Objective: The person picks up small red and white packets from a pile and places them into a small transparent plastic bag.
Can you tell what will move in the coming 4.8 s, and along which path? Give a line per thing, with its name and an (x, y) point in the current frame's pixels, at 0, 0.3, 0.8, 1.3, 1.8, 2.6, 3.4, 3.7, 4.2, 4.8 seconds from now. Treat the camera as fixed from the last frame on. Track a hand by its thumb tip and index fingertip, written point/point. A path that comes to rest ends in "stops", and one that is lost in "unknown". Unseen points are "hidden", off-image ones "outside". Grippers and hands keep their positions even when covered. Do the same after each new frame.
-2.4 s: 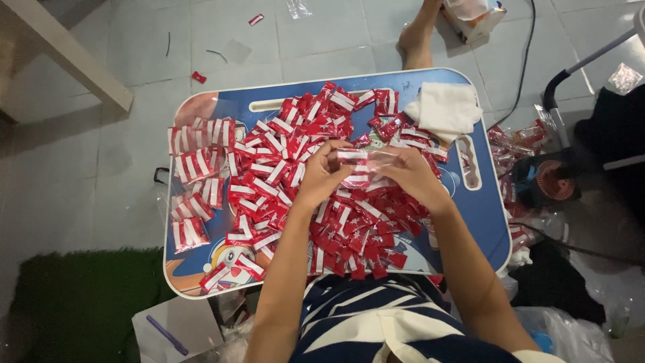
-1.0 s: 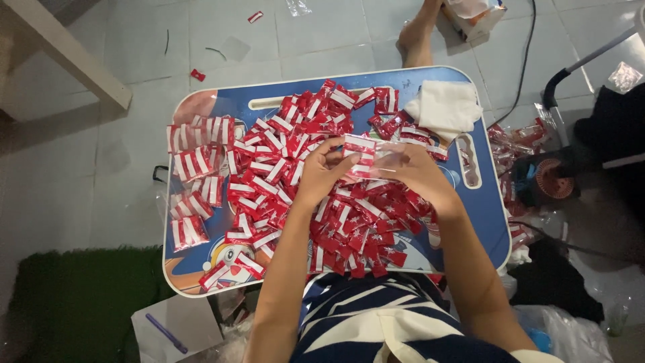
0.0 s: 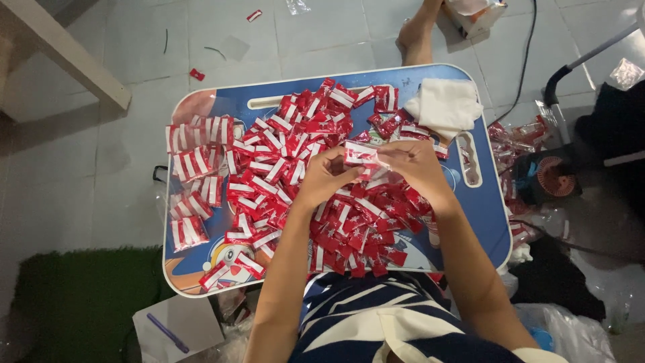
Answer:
left hand: (361, 172)/(357, 161) (360, 163)/(357, 164) (360, 158)/(358, 163) (362, 164)/(356, 165) (363, 161)/(353, 166) (357, 159)/(355, 160) (358, 164)/(357, 159) (358, 164)/(358, 161) (355, 163)/(356, 160) (352, 161)/(353, 154)
right hand: (381, 158)/(378, 151) (378, 157)/(374, 155) (379, 154)/(374, 151) (379, 161)/(375, 150) (380, 163)/(375, 146) (377, 168)/(372, 145) (382, 153)/(377, 142) (382, 148)/(375, 138) (382, 150)/(375, 143) (377, 158)/(370, 151)

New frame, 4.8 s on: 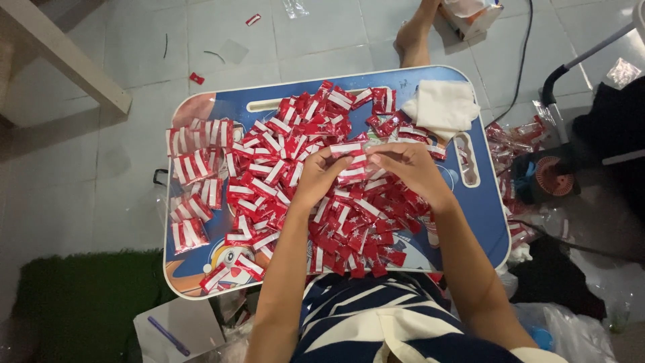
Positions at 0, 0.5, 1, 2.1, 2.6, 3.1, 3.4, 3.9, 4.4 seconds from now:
clear plastic bag filled with red and white packets: (354, 162) (354, 165) (356, 173) (364, 151) (365, 150) (353, 164) stops
left hand: (350, 162)/(351, 155) (353, 161)/(350, 164) (353, 164)/(354, 164) (357, 161)/(358, 161) (366, 169)/(357, 176) (364, 163)/(339, 185) (364, 165)/(348, 176) (349, 161)/(356, 160) (359, 171)/(358, 169)
right hand: (375, 159)/(368, 151) (375, 159)/(369, 151) (370, 162)/(364, 154) (388, 141)/(383, 135) (390, 140)/(385, 136) (375, 154)/(368, 148) stops

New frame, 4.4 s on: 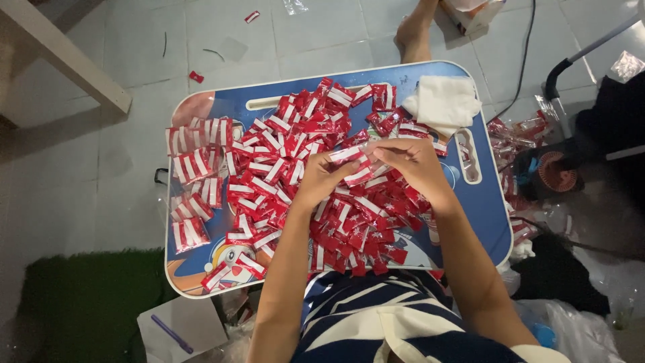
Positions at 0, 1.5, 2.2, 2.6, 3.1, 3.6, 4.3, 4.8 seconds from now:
clear plastic bag filled with red and white packets: (354, 164) (355, 157) (363, 145) (365, 145) (381, 166) (359, 213) (340, 166) (212, 156)
left hand: (359, 169)/(359, 167) (364, 170)/(350, 180) (327, 139)/(340, 119) (294, 130)/(297, 129) (262, 124)/(271, 105) (244, 116)/(256, 102) (329, 173)/(328, 165) (216, 163)/(201, 158)
right hand: (377, 151)/(370, 146) (380, 149)/(373, 144) (385, 139)/(377, 135) (388, 139)/(380, 137) (399, 141)/(385, 152) (351, 182)/(342, 199) (400, 143)/(374, 141) (411, 135)/(390, 137)

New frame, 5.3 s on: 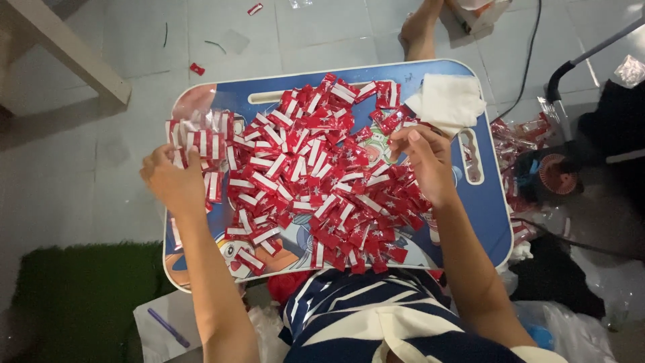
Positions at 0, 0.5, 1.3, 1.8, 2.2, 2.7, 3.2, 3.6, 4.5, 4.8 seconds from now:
clear plastic bag filled with red and white packets: (205, 146) (221, 152) stops
empty small clear plastic bag: hidden hidden hidden hidden hidden (327, 209) (353, 164) (365, 171) (361, 166) (356, 164)
left hand: (193, 150)/(171, 148) (189, 306)/(168, 326) (215, 325)/(212, 328) unknown
right hand: (412, 131)/(391, 136) (414, 134)/(395, 137) (413, 133)/(395, 139) (414, 131)/(393, 139) (412, 134)/(390, 141) (326, 218)/(311, 196) (359, 145)/(354, 138) (370, 142)/(361, 144) (369, 143)/(364, 136) (364, 146)/(359, 137)

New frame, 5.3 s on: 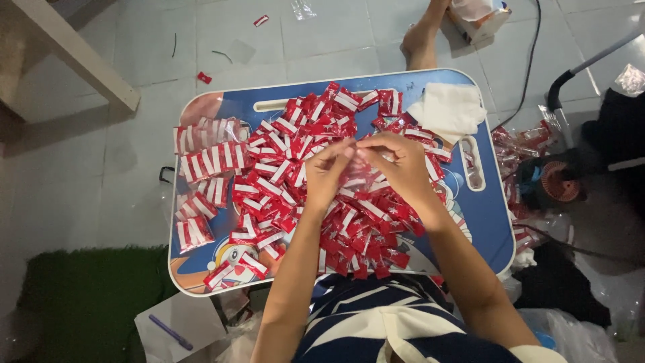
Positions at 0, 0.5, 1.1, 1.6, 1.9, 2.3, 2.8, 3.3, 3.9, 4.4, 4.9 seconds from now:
right hand: (363, 150)/(359, 144) (367, 145)/(365, 137) (361, 152)/(356, 150) (369, 140)/(367, 136) (372, 139)/(371, 130) (363, 153)/(356, 149) (365, 142)/(362, 139) (370, 140)/(366, 137) (363, 146)/(360, 143) stops

